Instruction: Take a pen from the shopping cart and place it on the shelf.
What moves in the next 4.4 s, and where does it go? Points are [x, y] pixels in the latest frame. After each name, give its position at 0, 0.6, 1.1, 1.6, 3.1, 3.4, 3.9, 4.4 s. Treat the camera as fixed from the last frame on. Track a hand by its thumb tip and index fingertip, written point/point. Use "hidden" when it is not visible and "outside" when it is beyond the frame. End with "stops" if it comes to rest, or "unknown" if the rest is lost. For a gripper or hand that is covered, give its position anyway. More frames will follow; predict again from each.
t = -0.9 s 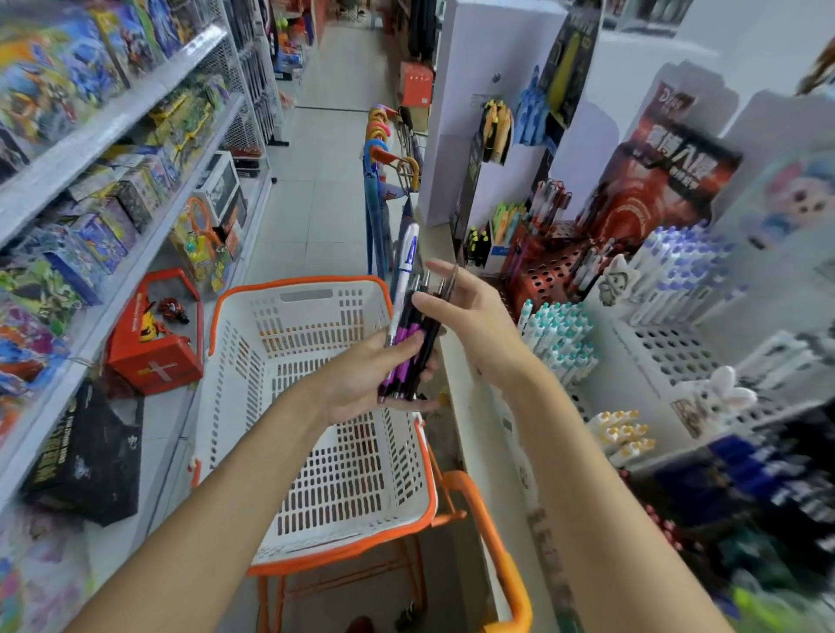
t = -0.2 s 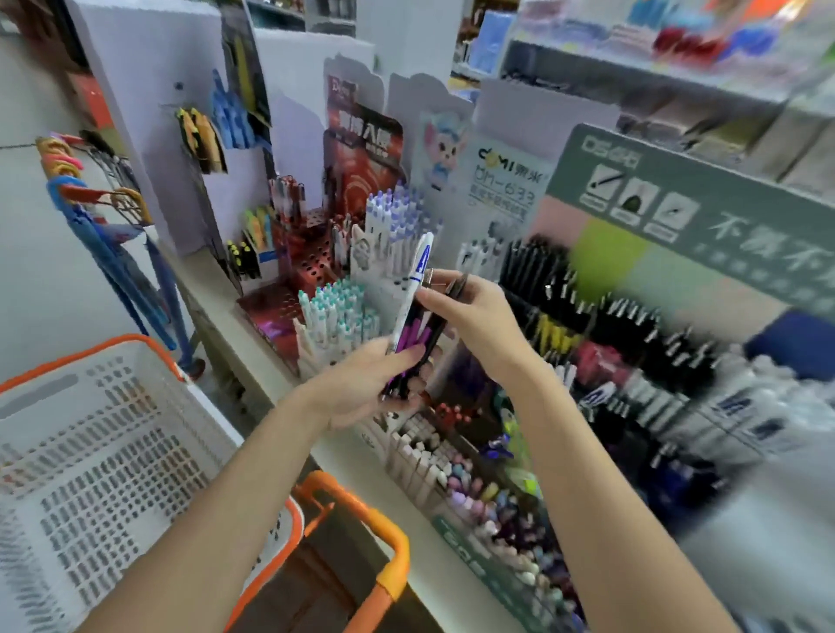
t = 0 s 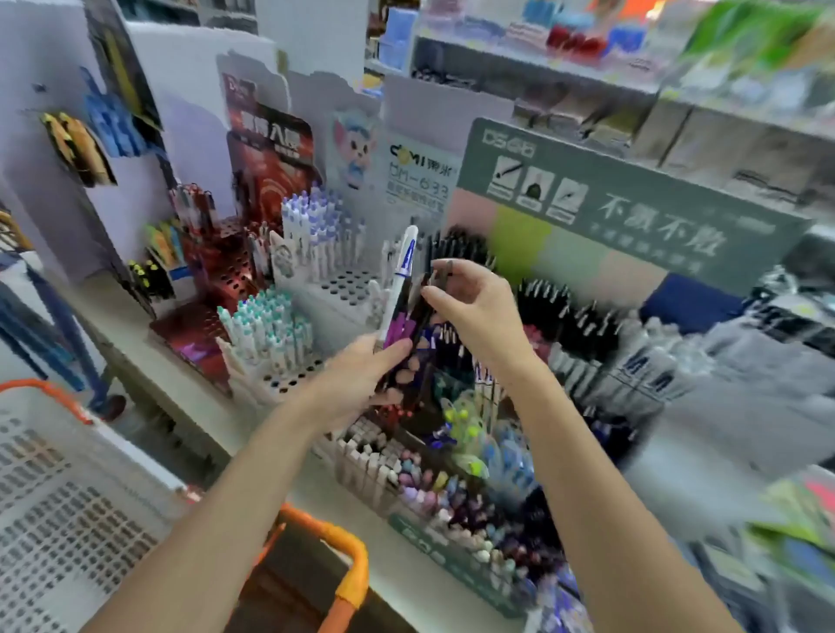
white pen with blue clip: [397, 287] [396, 260] [403, 261] [380, 265] [475, 312] [488, 318] [499, 320] [498, 319]
black pen: [421, 320] [495, 213] [465, 256] hidden hidden hidden hidden hidden
black pen with purple grip: [408, 324] [429, 286] [436, 287] [414, 293] [571, 382] [550, 429] hidden hidden
black pen with purple grip: [399, 324] [416, 286] [424, 286] [401, 292] [491, 342] [503, 345] [570, 352] [543, 426]
black pen with purple grip: [393, 328] [411, 290] [419, 291] [396, 298] [490, 347] [499, 353] [505, 355] [507, 356]
left hand: [411, 340]/[424, 349] [424, 305]/[446, 309] [432, 305]/[452, 307] [411, 310]/[431, 311] [498, 360]/[518, 366] [509, 369]/[527, 374] [509, 370]/[532, 375] [515, 372]/[508, 393]
right hand: [424, 290]/[431, 266] [505, 182]/[526, 152] [477, 223]/[473, 215] [462, 244]/[450, 251] [594, 342]/[598, 340] [558, 385]/[550, 387] [608, 320]/[624, 304] [543, 387]/[547, 384]

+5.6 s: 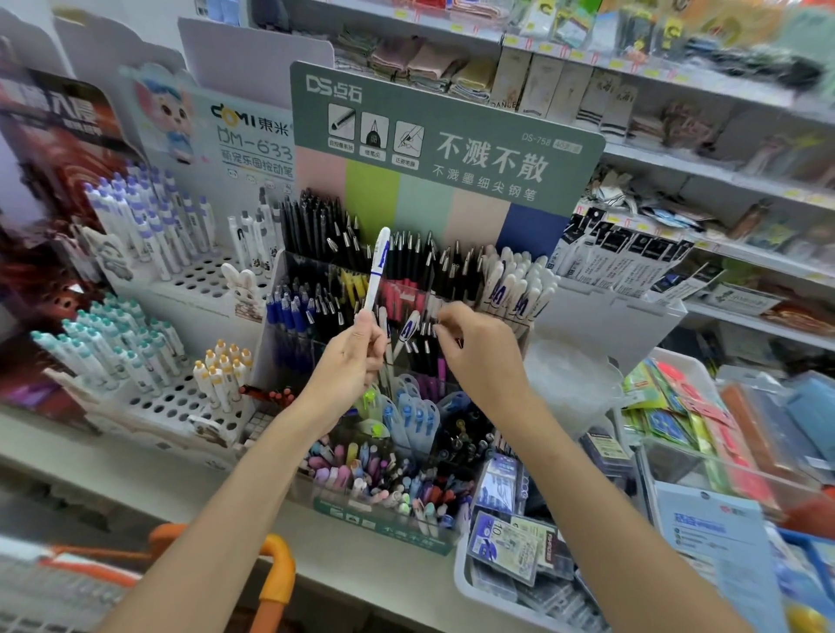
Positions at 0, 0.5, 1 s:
white pen with blue clip: [373, 285] [403, 279] [386, 308]
left hand: [368, 311]/[380, 355] [399, 312]/[397, 343] [304, 296]/[330, 328]
right hand: [437, 326]/[437, 319] [411, 249]/[425, 208] [381, 282]/[390, 254]

